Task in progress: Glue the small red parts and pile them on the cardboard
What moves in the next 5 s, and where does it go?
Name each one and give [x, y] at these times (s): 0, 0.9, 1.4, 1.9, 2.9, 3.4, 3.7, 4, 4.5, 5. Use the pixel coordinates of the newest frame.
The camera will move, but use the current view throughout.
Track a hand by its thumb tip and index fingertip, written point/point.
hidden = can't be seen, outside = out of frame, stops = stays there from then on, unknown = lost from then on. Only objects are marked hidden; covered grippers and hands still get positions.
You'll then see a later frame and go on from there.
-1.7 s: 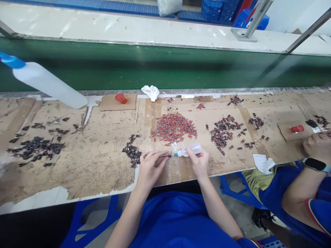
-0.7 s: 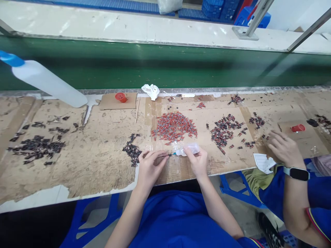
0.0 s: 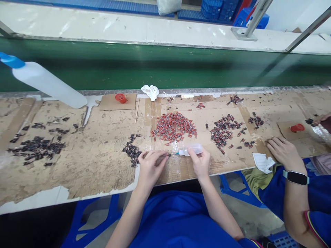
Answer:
small glue bottle with blue nozzle: [191, 150] [200, 146] [200, 146] [200, 146] [200, 146] [197, 146] [186, 149] [181, 150] stops
small black plastic part: [169, 155] [159, 151] [161, 149] [164, 147] [214, 139] hidden hidden hidden hidden hidden
small red part: hidden [165, 142] [163, 146] [165, 146] [214, 138] hidden hidden hidden hidden hidden
left hand: [166, 156]/[168, 154] [155, 153]/[158, 152] [159, 152]/[162, 149] [164, 150]/[165, 148] [137, 135]/[143, 134] [164, 155]/[166, 154] [163, 158]/[165, 155] stops
right hand: [188, 147]/[188, 150] [165, 141]/[165, 144] [163, 146]/[159, 146] [166, 146]/[162, 148] [213, 138]/[216, 137] [193, 142]/[194, 146] [183, 144]/[185, 151] [178, 147]/[178, 150] stops

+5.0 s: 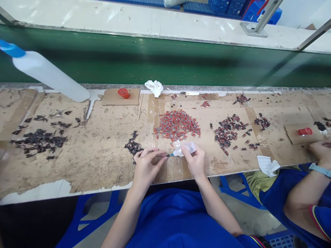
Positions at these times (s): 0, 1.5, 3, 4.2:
small glue bottle with blue nozzle: [185, 149] [199, 141] [199, 141] [203, 146]
small black plastic part: [168, 156] [164, 148] [169, 148] hidden
left hand: [165, 157]/[166, 154] [162, 151]/[164, 150] [169, 149]/[170, 147] [139, 137]/[145, 137]
right hand: [182, 146]/[181, 148] [168, 143]/[166, 144] [172, 147]/[167, 147] [200, 138]/[199, 144]

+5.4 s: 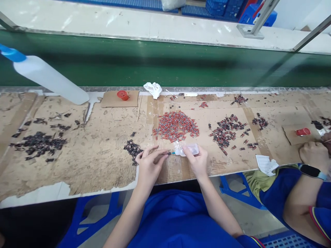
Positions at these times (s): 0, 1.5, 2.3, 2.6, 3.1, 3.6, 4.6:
small glue bottle with blue nozzle: [188, 150] [197, 149] [208, 152] stops
small black plastic part: [169, 154] [169, 153] [161, 149] [163, 149] [170, 150] [170, 152] [179, 155]
small red part: hidden hidden hidden [173, 141] [171, 147] [171, 150] [180, 154]
left hand: [165, 154]/[167, 152] [166, 153]/[169, 152] [160, 152]/[162, 149] [160, 152]/[162, 149] [166, 155]/[169, 151] [168, 155]/[170, 151] [178, 158]/[179, 155]
right hand: [183, 147]/[184, 152] [193, 145]/[194, 147] [178, 138]/[176, 141] [175, 140]/[170, 142] [171, 147]/[170, 149] [170, 151]/[171, 149] [183, 157]/[176, 152]

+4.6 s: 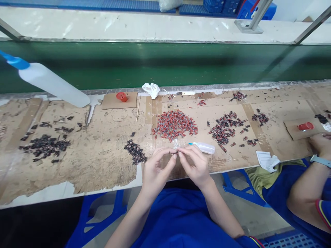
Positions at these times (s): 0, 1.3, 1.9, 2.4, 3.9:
small glue bottle with blue nozzle: [205, 148] hidden [185, 149] stops
left hand: [176, 156]/[177, 153] [167, 153]/[171, 155] [163, 154]/[167, 154] stops

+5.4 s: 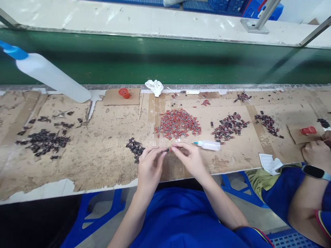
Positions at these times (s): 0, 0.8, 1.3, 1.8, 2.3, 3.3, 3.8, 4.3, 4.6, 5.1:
small glue bottle with blue nozzle: [209, 145] [209, 145] [209, 145] [209, 145] [209, 145] [200, 150] [192, 151] stops
small black plastic part: [167, 149] [171, 154] [172, 156] [185, 155] hidden hidden hidden hidden hidden hidden
small red part: [171, 146] [172, 152] [173, 154] [186, 155] hidden hidden hidden hidden hidden hidden
left hand: [165, 153]/[167, 150] [169, 157]/[172, 153] [171, 158]/[172, 155] [185, 157]/[185, 155] [141, 144]/[147, 146] [172, 156]/[174, 154] [169, 155]/[172, 153] stops
right hand: [171, 149]/[168, 148] [172, 154]/[171, 154] [174, 157]/[171, 156] [189, 157]/[184, 154] [217, 142]/[219, 136] [196, 147]/[196, 147] [188, 148]/[188, 153] stops

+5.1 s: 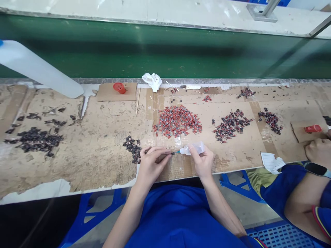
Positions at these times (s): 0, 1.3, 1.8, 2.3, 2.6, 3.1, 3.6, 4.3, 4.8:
small glue bottle with blue nozzle: [192, 149] [208, 142] [208, 142] [208, 142] [208, 142] [208, 142] [208, 142] [214, 146] [202, 151]
small black plastic part: [172, 153] [163, 151] [167, 152] [171, 155] [172, 156] [177, 156] [220, 134] hidden hidden
small red part: hidden [167, 149] [169, 151] [172, 154] [173, 155] [178, 155] [220, 133] hidden hidden
left hand: [169, 154]/[171, 153] [160, 153]/[163, 150] [165, 155]/[167, 152] [172, 157]/[170, 153] [172, 158]/[170, 155] [177, 159]/[175, 156] [166, 153]/[165, 142] [151, 147]/[156, 150] [170, 154]/[173, 153]
right hand: [190, 146]/[190, 151] [171, 152]/[166, 152] [174, 154]/[171, 155] [177, 157]/[175, 158] [177, 160]/[173, 161] [180, 158]/[178, 156] [219, 137]/[219, 133] [211, 152]/[213, 143] [200, 149]/[199, 153]

